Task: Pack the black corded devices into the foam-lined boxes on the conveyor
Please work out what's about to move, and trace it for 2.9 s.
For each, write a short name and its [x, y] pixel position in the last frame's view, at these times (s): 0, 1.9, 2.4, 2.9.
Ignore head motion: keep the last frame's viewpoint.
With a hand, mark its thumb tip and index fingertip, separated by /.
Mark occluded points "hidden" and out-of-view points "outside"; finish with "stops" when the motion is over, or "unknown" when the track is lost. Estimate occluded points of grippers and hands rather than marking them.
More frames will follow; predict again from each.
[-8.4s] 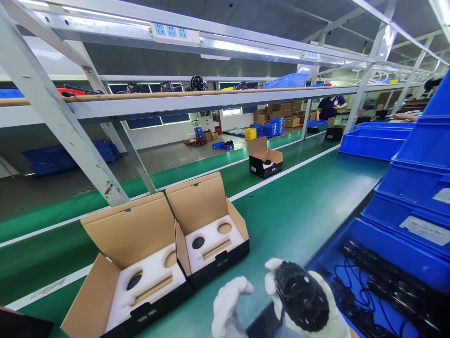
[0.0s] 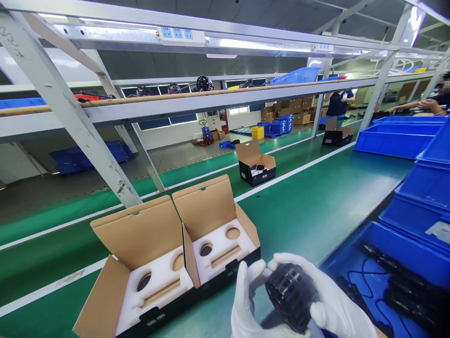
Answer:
black corded device: [290, 295] [229, 235] [221, 238] [225, 234]
right hand: [317, 313]/[278, 258] [222, 230]/[226, 227] [213, 228]/[215, 231] [211, 200]/[207, 200]

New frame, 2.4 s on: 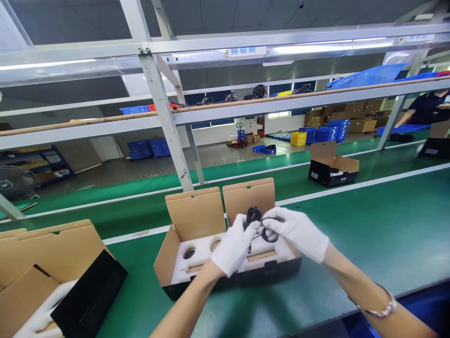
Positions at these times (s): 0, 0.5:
left hand: [256, 220]/[253, 226] [265, 204]/[268, 201]
right hand: [263, 221]/[263, 225] [259, 197]/[253, 197]

